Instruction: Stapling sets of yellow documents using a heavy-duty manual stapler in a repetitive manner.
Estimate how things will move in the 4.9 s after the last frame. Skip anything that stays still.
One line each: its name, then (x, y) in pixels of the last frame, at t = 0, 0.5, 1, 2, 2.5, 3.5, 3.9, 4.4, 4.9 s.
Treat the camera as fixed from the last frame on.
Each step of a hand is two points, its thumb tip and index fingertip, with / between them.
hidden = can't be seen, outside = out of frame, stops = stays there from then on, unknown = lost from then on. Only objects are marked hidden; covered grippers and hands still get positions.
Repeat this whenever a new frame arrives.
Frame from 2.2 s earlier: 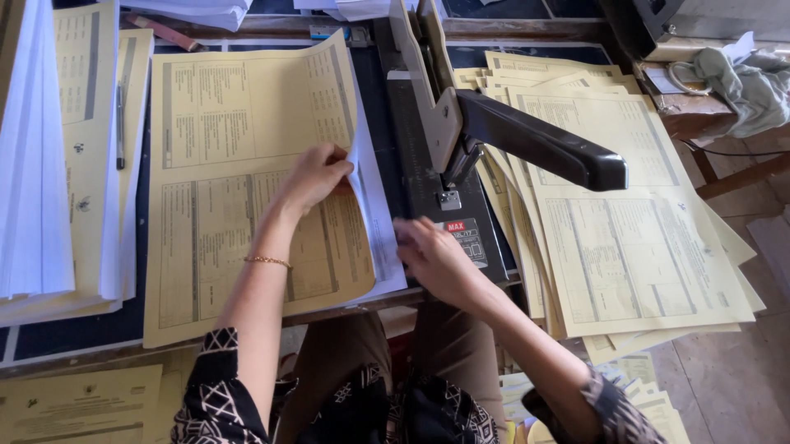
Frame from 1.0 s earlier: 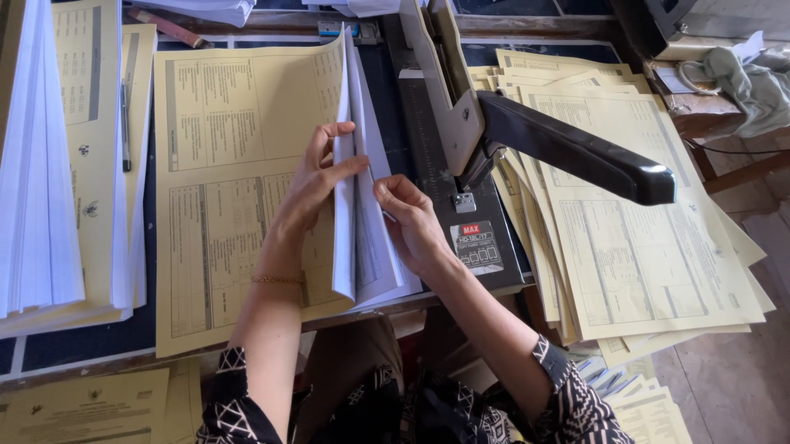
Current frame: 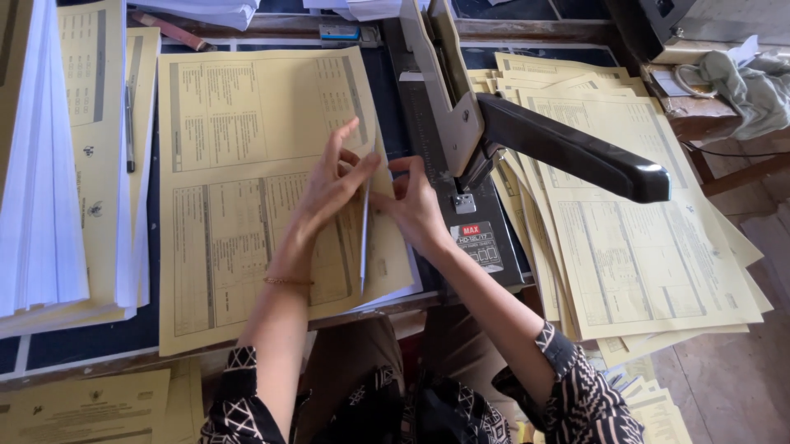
yellow document set: (274, 175) (276, 172) (300, 165) (424, 204) (416, 203) (414, 207) (418, 208) (502, 202) (495, 197)
black lever of heavy-duty stapler: (571, 148) (571, 148) (571, 148) (571, 148) (571, 148) (521, 182) (550, 141) stops
left hand: (382, 156)/(359, 126) (360, 137)/(358, 133) (189, 168)/(98, 127) (364, 195)/(323, 179) (363, 218)/(364, 173) (354, 222)/(326, 154) (353, 220)/(304, 150) (431, 202)/(402, 149) (432, 196)/(404, 154)
right hand: (366, 196)/(391, 168) (349, 172)/(361, 180) (414, 182)/(408, 151) (522, 227)/(527, 199) (523, 200)/(529, 180) (505, 222)/(510, 152) (512, 227)/(512, 228) (598, 234)/(601, 223) (591, 224)/(599, 212)

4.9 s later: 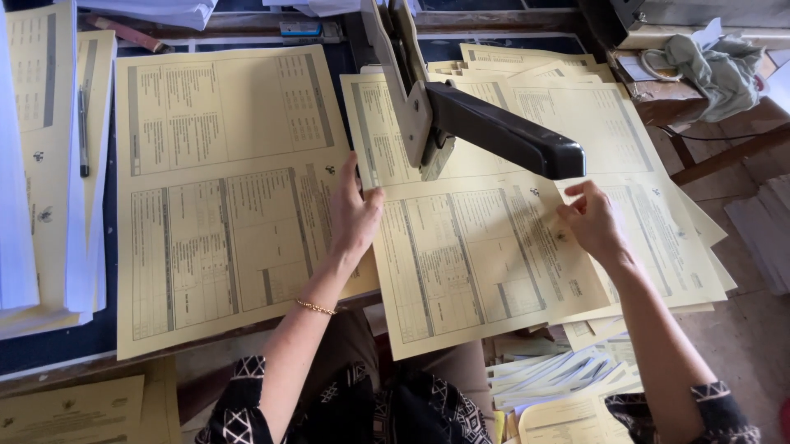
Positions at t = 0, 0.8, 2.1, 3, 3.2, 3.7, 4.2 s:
yellow document set: (457, 189) (455, 191) (509, 191) (555, 171) stops
black lever of heavy-duty stapler: (506, 130) (457, 176) (504, 134) stops
left hand: (385, 189)/(358, 149) (381, 195)/(355, 154) (372, 175)/(343, 164) (336, 167)/(334, 172) (339, 169)/(329, 165) (341, 169)/(332, 164) (267, 197)/(244, 170)
right hand: (555, 211)/(563, 198) (445, 216)/(451, 133) (570, 311)/(560, 339) (460, 313)/(480, 330) (386, 266)/(384, 280) (347, 230)/(339, 224) (352, 222)/(349, 212)

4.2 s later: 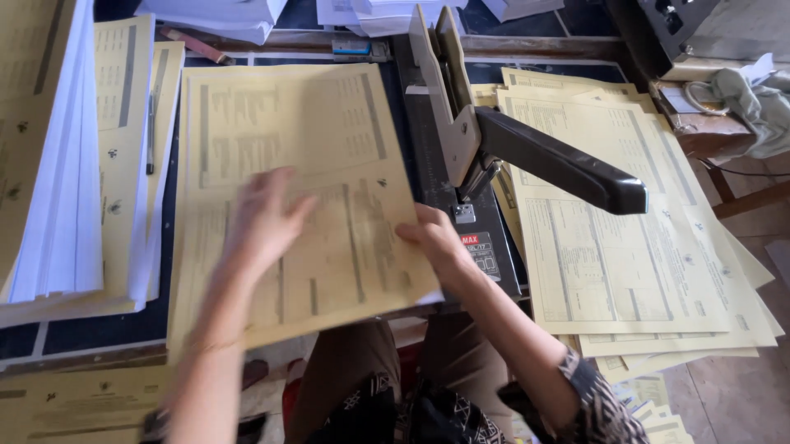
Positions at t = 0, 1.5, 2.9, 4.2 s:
yellow document set: (296, 192) (255, 153) (415, 212) (413, 211)
black lever of heavy-duty stapler: (559, 160) (559, 160) (559, 160) (501, 187)
right hand: (392, 233)/(390, 223) (420, 134)/(423, 74) (521, 273)/(523, 250) (493, 234)/(521, 167)

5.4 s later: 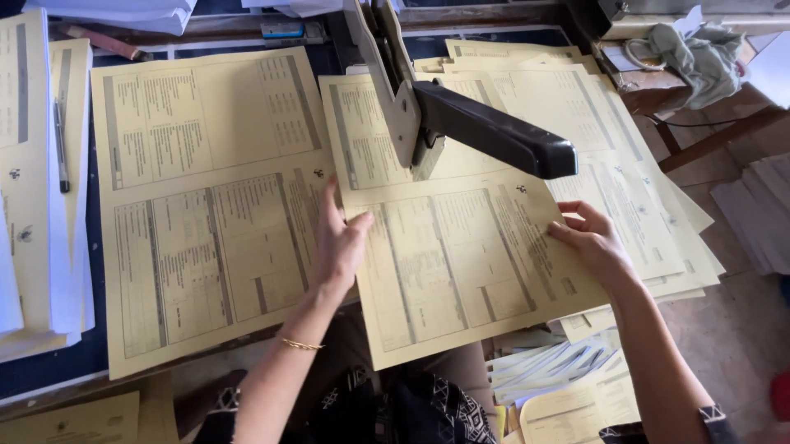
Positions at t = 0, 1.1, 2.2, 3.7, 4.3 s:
yellow document set: (447, 187) (440, 188) (440, 188) (568, 173) (568, 173)
left hand: (376, 210)/(335, 166) (361, 194)/(344, 164) (361, 196)/(349, 168) (325, 182)/(320, 187) (322, 172)/(315, 177)
right hand: (546, 227)/(551, 209) (467, 149)/(455, 93) (484, 283)/(476, 327) (515, 316)/(527, 335) (312, 211)/(319, 206)

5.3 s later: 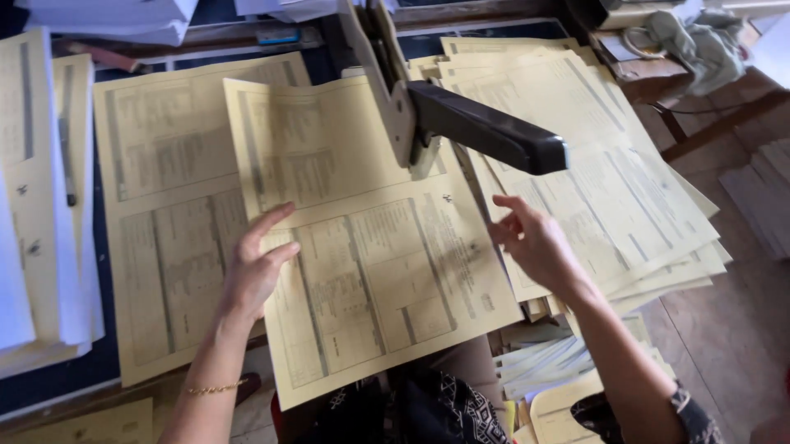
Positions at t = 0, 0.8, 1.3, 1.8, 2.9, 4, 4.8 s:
yellow document set: (364, 203) (361, 207) (369, 208) (369, 207) (453, 186) (448, 196) (475, 203)
black lever of heavy-duty stapler: (488, 128) (463, 159) (451, 172) (491, 125) (491, 125) (449, 176) (491, 124)
left hand: (298, 245)/(294, 200) (302, 239)/(297, 194) (303, 239)/(290, 191) (295, 236)/(243, 185) (379, 204)/(346, 164) (378, 207)/(342, 158) (378, 221)/(363, 188)
right hand: (494, 231)/(495, 198) (448, 198)/(442, 111) (441, 195)/(429, 131) (471, 230)/(477, 216) (553, 214)/(558, 186) (436, 207)/(432, 146) (524, 333)/(523, 371)

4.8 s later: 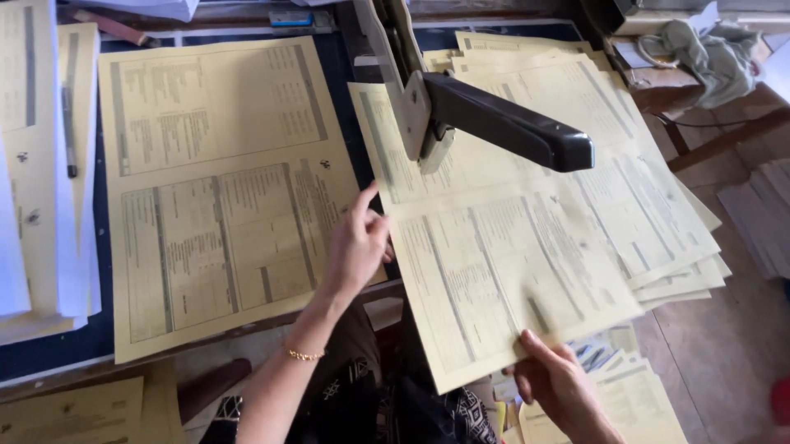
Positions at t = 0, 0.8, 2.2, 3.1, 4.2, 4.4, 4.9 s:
yellow document set: (484, 201) (585, 168) stops
yellow document set: (228, 170) (225, 171) (216, 173) (194, 172) (207, 166) (214, 169) (284, 250)
left hand: (386, 213)/(372, 179) (334, 170)/(332, 173) (312, 176)/(326, 157) (309, 157)/(301, 141) (308, 176)/(306, 146) (303, 170)/(295, 152) (215, 279)/(189, 222)
right hand: (525, 334)/(522, 372) (589, 334)/(594, 364) (360, 206)/(364, 189) (321, 190)/(316, 195) (316, 175)/(319, 200) (327, 198)/(333, 196) (415, 268)/(417, 242)

